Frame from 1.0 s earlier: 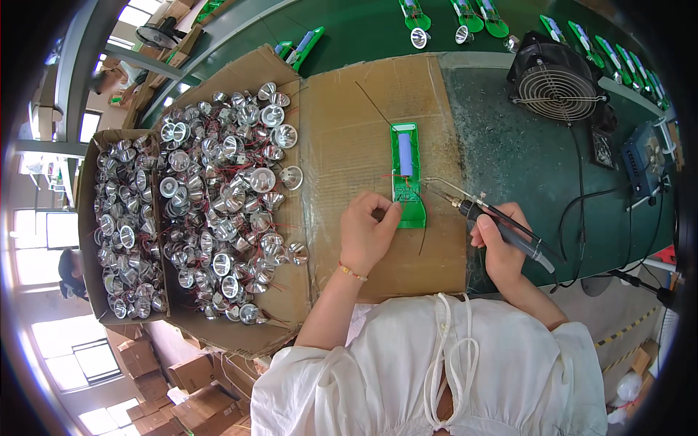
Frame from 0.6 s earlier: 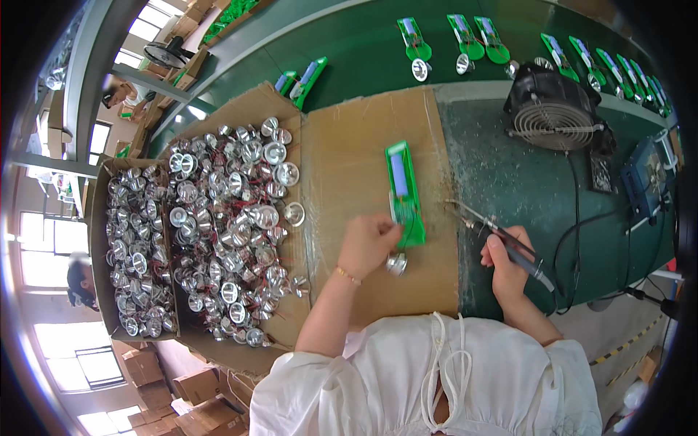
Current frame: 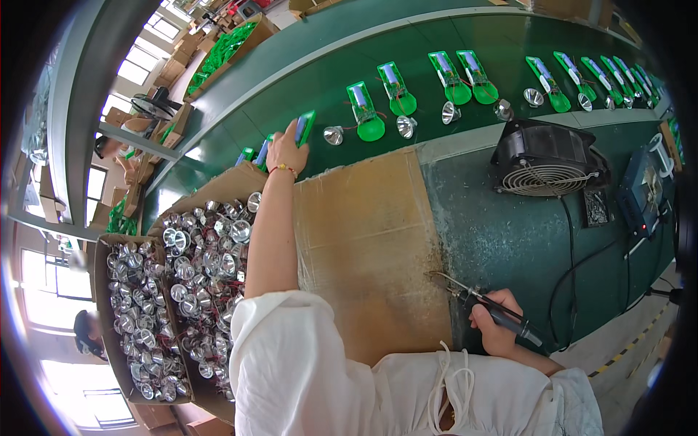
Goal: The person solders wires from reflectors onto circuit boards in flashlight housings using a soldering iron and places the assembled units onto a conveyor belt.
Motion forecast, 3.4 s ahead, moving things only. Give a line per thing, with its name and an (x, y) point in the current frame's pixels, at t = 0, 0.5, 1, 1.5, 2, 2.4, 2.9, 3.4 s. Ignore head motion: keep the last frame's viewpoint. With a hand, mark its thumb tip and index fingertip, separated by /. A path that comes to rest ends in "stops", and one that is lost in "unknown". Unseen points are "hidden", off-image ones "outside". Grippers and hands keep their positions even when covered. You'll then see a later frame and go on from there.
soldering iron: (494, 312) (503, 300) (501, 302) (473, 344) (472, 344) (479, 341) (482, 343) (473, 339)
green flashlight housing with battery: (302, 131) (399, 287) stops
left hand: (302, 147)/(291, 122) (406, 308)/(387, 278) (288, 322)/(285, 320) (379, 320)/(373, 319) (388, 321)/(382, 322) (389, 320)/(383, 322) (378, 345)/(377, 341) (391, 321)/(385, 322)
right hand: (476, 304)/(482, 301) (488, 289)/(491, 288) (489, 295)/(491, 291) (453, 341)/(461, 331) (449, 340)/(460, 335) (459, 338)/(469, 332) (461, 335)/(470, 330) (450, 333)/(458, 329)

